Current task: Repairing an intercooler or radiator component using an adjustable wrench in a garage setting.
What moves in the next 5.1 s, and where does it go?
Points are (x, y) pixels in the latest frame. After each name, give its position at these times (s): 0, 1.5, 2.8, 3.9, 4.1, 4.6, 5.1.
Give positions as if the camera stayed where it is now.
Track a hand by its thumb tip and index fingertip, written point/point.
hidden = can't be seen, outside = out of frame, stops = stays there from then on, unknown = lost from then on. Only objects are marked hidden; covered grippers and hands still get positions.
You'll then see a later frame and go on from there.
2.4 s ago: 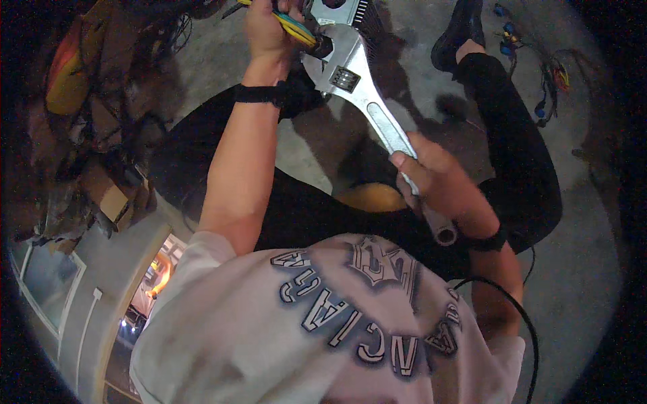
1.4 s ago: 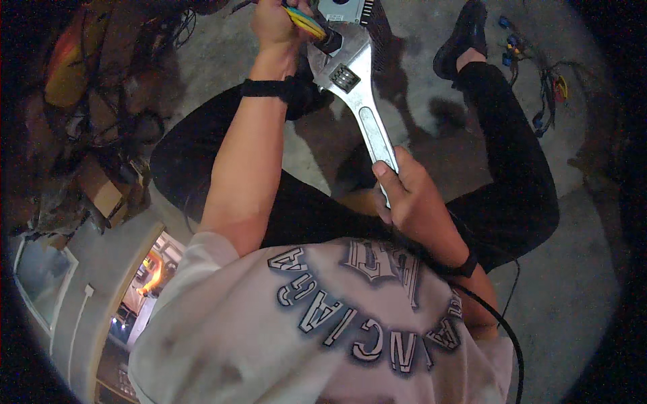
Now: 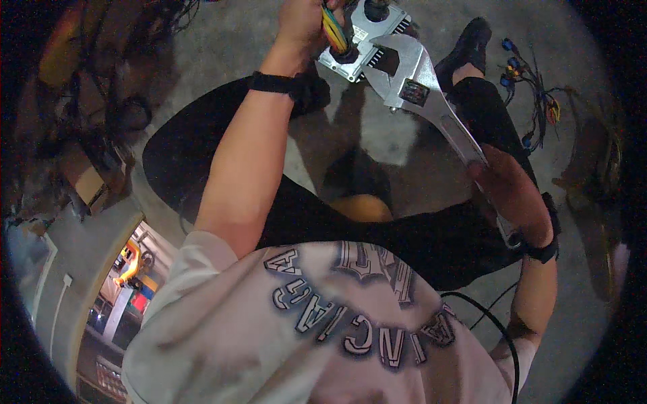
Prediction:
large silver adjustable wrench: (448, 123) (429, 110) (393, 130) (385, 124) (385, 121) (397, 137) (419, 177)
finned metal controller box with colored wires: (362, 36) (368, 36) (400, 24) (391, 6) (390, 4) (395, 1) (417, 21)
left hand: outside/(324, 4) outside/(333, 7) outside outside outside outside outside
right hand: (471, 175)/(467, 164) (464, 143)/(462, 140) (387, 165)/(385, 179) (372, 159)/(368, 177) (373, 157)/(368, 176) (380, 179)/(377, 186) (414, 207)/(402, 206)

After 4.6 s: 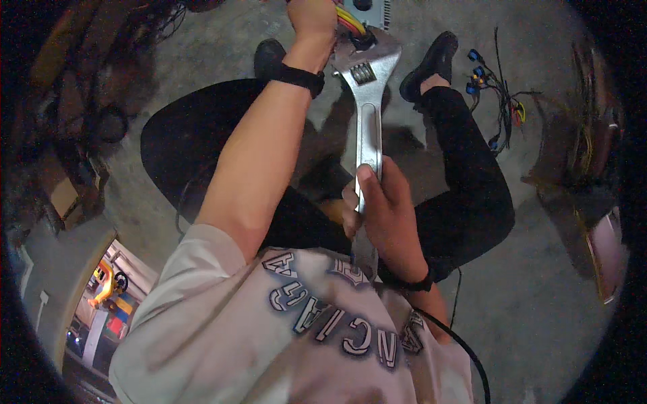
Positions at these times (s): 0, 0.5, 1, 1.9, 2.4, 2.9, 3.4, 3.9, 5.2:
large silver adjustable wrench: (369, 129) (389, 159) (386, 179) (474, 120) (464, 106) (455, 103) (441, 94) (431, 80) (445, 74)
finned metal controller box with colored wires: (366, 20) (384, 38) (374, 25) (375, 47) (373, 54) (384, 45) (365, 42) (368, 36) (393, 38)
left hand: outside/(331, 3) outside/(357, 17) outside/(343, 1) outside/(361, 8) outside/(377, 10) outside outside/(318, 6) outside/(321, 13) (367, 24)/(362, 26)
right hand: (357, 163)/(354, 172) (387, 182)/(377, 185) (387, 215)/(381, 204) (484, 139)/(483, 160) (475, 120)/(478, 138) (469, 120)/(477, 134) (455, 98)/(454, 101) (452, 84)/(457, 92) (474, 80)/(473, 79)

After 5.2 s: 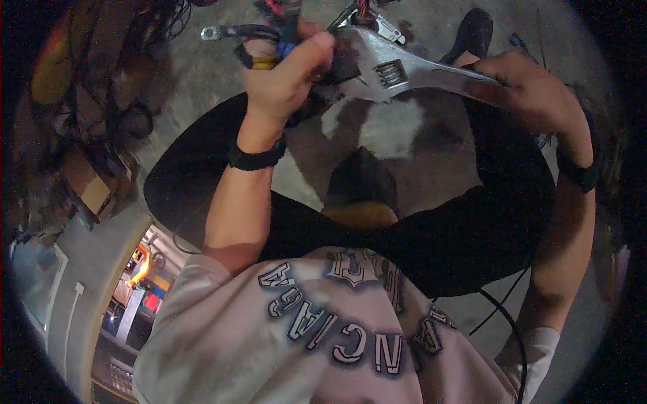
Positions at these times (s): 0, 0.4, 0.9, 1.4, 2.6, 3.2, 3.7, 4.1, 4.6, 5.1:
large silver adjustable wrench: (441, 78) (431, 102) (405, 138) (391, 156) (390, 155) (428, 83) (434, 79) (429, 69) (423, 62) (423, 69)
finned metal controller box with colored wires: (356, 48) (353, 46) (338, 78) (324, 87) (345, 90) (357, 40) (365, 31) (362, 32) (356, 28) (372, 32)
left hand: (319, 39)/(317, 40) (298, 51)/(279, 57) (277, 103)/(254, 109) (253, 129)/(236, 131) (278, 84)/(265, 90) (316, 2)/(309, 12) outside/(311, 2) outside/(337, 5) outside (372, 3)/(369, 8)
right hand: (476, 87)/(479, 81) (472, 124)/(472, 112) (446, 150)/(449, 140) (435, 179)/(445, 177) (422, 180)/(430, 180) (454, 100)/(453, 99) (456, 91)/(460, 93) (428, 79)/(441, 74) (414, 67)/(440, 69) (411, 70)/(432, 66)

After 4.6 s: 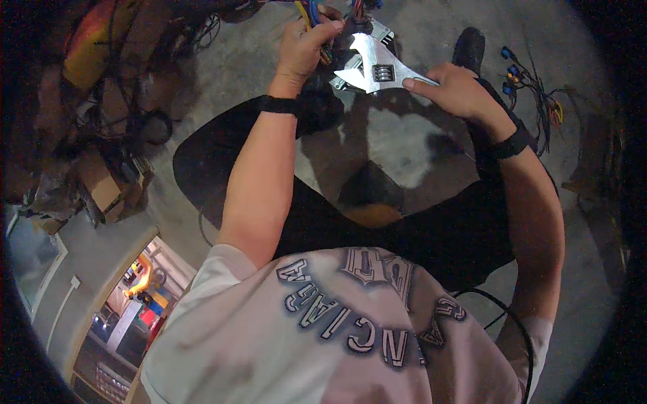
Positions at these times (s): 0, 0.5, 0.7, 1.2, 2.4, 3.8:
finned metal controller box with colored wires: (357, 53) (369, 54) (374, 52) (378, 55) (381, 62) (382, 66)
left hand: (331, 26)/(329, 23) (368, 28)/(366, 34) (368, 21)/(375, 34) (375, 22)/(380, 33) (395, 33)/(393, 31) (399, 32)/(402, 32)

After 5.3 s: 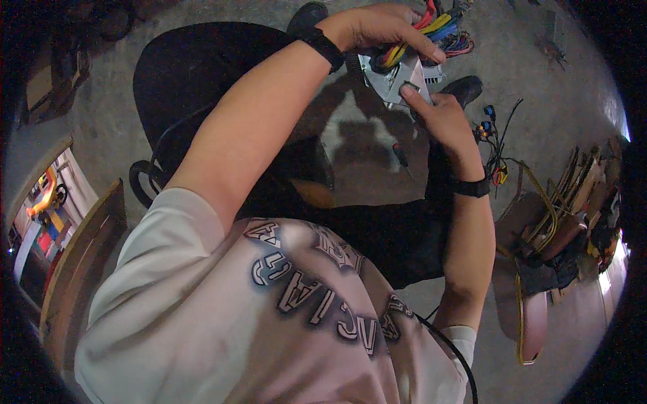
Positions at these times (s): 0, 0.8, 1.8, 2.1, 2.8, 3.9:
left hand: (438, 62)/(425, 57) (443, 65)/(430, 58) (450, 66)/(437, 62) (441, 67)/(425, 58) (448, 64)/(438, 56) (456, 70)/(434, 64)

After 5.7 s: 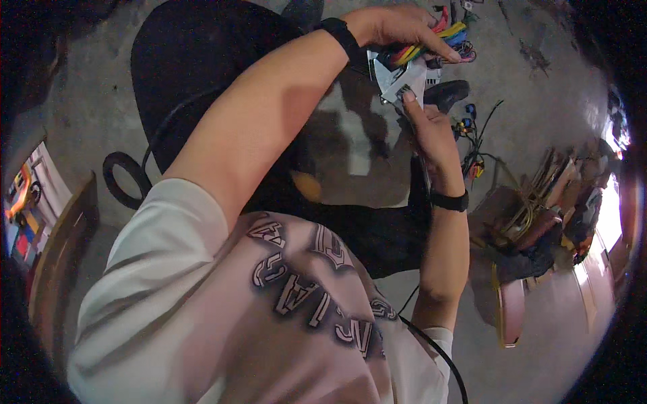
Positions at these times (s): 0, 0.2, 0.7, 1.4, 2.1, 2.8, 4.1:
large silver adjustable wrench: (416, 111) (417, 107) (414, 109) (412, 105) (395, 108) (397, 116) (411, 120)
finned metal controller box with colored wires: (403, 71) (401, 68) (404, 67) (402, 62) (412, 56) (418, 57) (413, 54)
left hand: (455, 64)/(439, 56) (460, 58)/(440, 57) (443, 40)/(424, 45) (438, 20)/(420, 32) (420, 13)/(405, 24) (431, 14)/(415, 29) (435, 12)/(420, 22)
right hand: (407, 98)/(411, 122) (411, 95)/(415, 124) (406, 96)/(412, 123) (405, 100)/(409, 109) (390, 109)/(390, 90) (394, 116)/(400, 99) (407, 102)/(404, 125)

